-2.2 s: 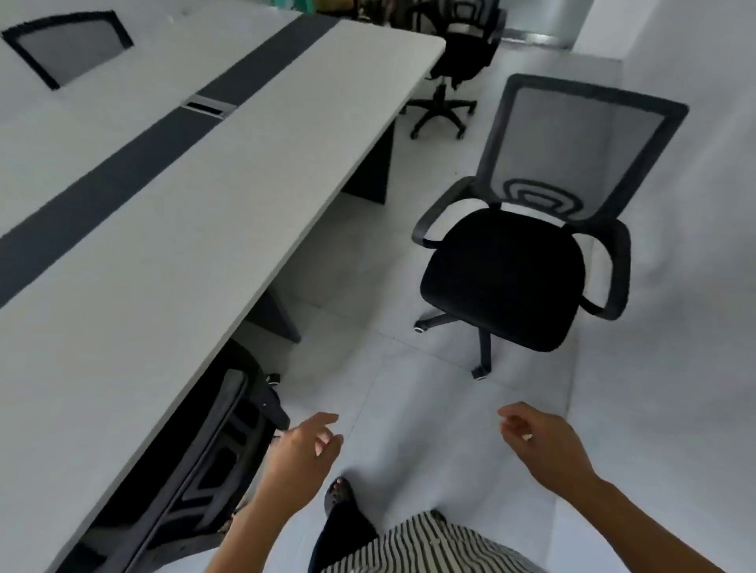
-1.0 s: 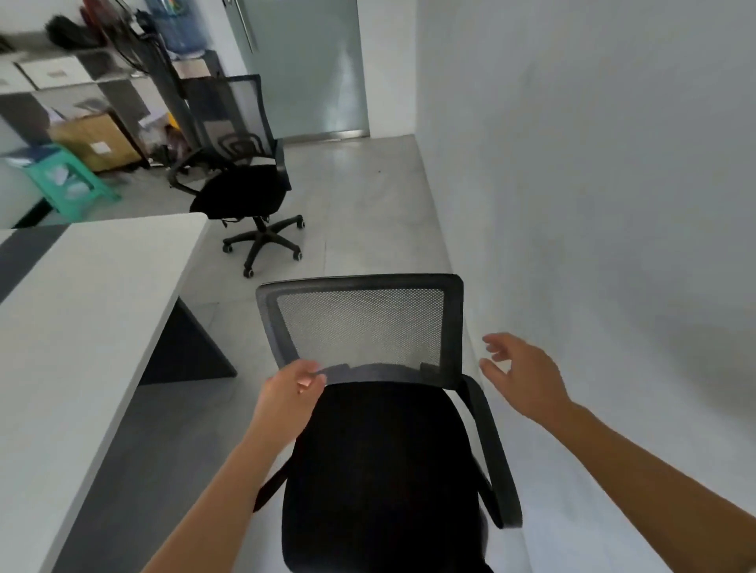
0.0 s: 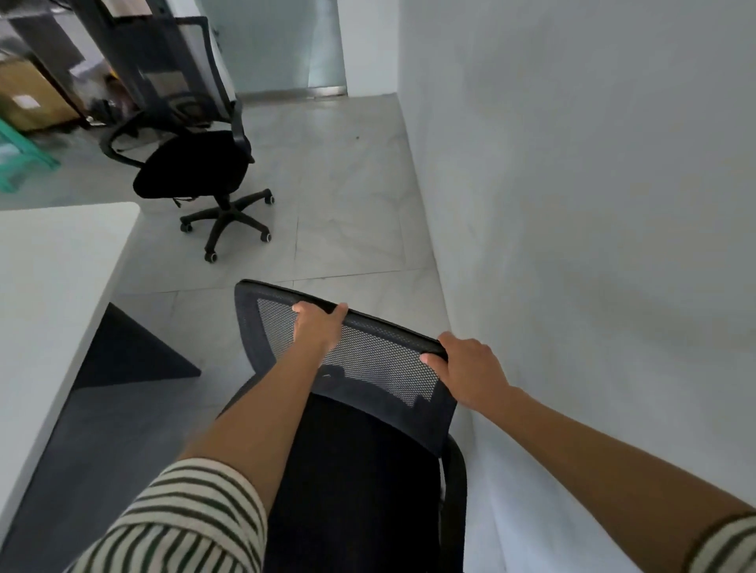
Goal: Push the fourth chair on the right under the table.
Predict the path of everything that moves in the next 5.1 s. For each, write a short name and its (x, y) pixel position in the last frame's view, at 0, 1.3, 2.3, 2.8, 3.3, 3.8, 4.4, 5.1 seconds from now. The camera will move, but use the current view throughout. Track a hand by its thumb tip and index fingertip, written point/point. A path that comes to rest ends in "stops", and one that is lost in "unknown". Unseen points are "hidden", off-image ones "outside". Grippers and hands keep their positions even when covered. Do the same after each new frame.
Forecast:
black mesh-back office chair: (352, 423) (320, 458) (257, 509) outside outside (130, 535) (141, 489) (137, 488)
left hand: (343, 303)/(293, 307) outside/(371, 480) outside outside outside outside outside outside
right hand: (423, 351)/(443, 352) (439, 409)/(419, 355) (322, 556)/(310, 550) (170, 542)/(161, 534) (61, 484)/(49, 492) (66, 420)/(43, 435) (39, 418)/(25, 415) (49, 401)/(24, 397)

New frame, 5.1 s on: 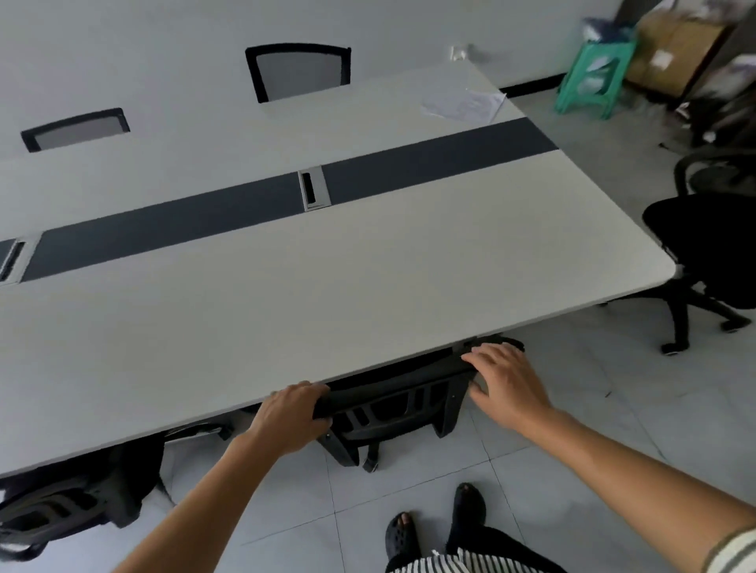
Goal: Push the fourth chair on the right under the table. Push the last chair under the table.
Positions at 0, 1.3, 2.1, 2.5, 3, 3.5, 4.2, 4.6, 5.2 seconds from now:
black mesh-back office chair: (396, 404) hidden hidden hidden hidden hidden (554, 282) stops
black mesh-back office chair: (711, 242) (711, 242) (711, 242) (711, 242) (711, 242) (695, 240) (705, 263) (708, 265) (647, 266)
left hand: (330, 412)/(333, 389) outside outside outside outside outside outside outside outside
right hand: (474, 389)/(469, 363) outside outside outside outside outside outside outside outside

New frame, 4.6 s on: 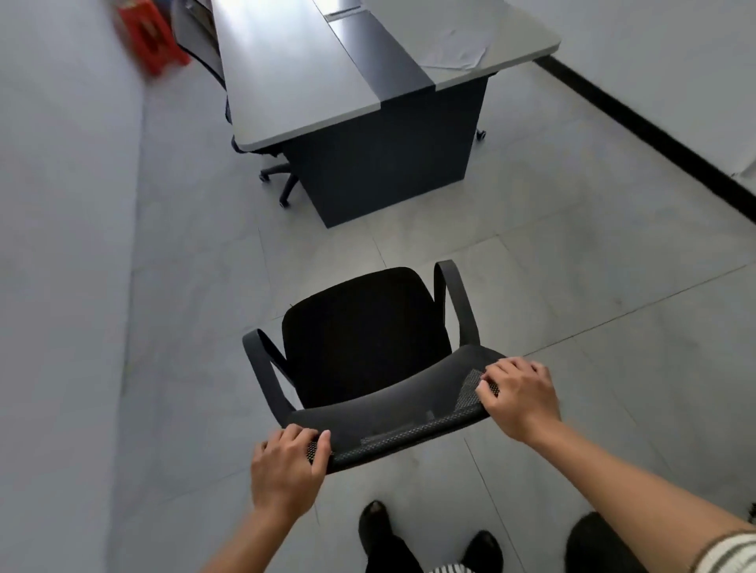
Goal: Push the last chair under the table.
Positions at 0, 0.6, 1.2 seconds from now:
black mesh-back office chair: (372, 360) (371, 300) (430, 245)
left hand: (329, 436)/(322, 447) (335, 309)/(331, 326) (401, 198)/(394, 217)
right hand: (485, 381)/(487, 388) (465, 267)/(467, 275) (521, 187)/(523, 198)

